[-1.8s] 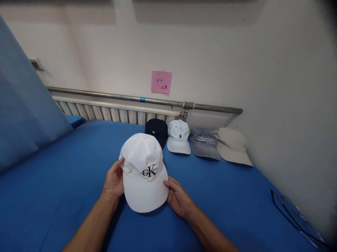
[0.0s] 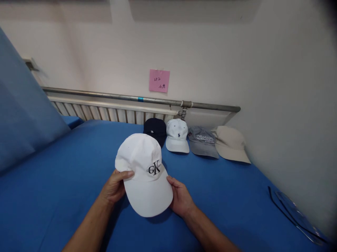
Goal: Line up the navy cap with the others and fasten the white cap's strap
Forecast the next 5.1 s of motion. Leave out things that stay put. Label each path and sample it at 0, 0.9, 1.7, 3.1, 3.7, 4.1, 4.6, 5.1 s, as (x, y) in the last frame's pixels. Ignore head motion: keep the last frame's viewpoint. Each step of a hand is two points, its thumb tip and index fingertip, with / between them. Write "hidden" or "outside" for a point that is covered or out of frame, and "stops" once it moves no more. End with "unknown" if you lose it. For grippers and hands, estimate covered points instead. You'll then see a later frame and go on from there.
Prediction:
white CK baseball cap: (144, 174) (145, 170) (146, 175) (154, 187) (154, 186) (150, 182) (141, 175) (137, 180)
left hand: (134, 172)/(136, 155) (132, 170)/(135, 156) (144, 175)/(147, 176) (154, 179)/(159, 178) (154, 178)/(158, 176) (145, 174)/(153, 173) (130, 168)/(139, 164) (110, 159)/(137, 154)
right hand: (165, 177)/(161, 174) (165, 178)/(162, 171) (166, 180)/(165, 176) (163, 184)/(164, 188) (163, 183)/(166, 193) (171, 177)/(169, 179) (163, 181)/(161, 184) (158, 184)/(155, 186)

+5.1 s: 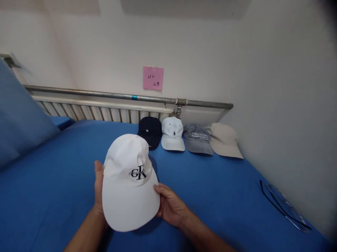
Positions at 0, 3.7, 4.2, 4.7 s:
white CK baseball cap: (130, 182) (117, 201) (130, 186) (139, 168)
right hand: (153, 185)/(150, 186) (148, 206)/(141, 201) (155, 188)/(149, 183) (158, 179)/(154, 176)

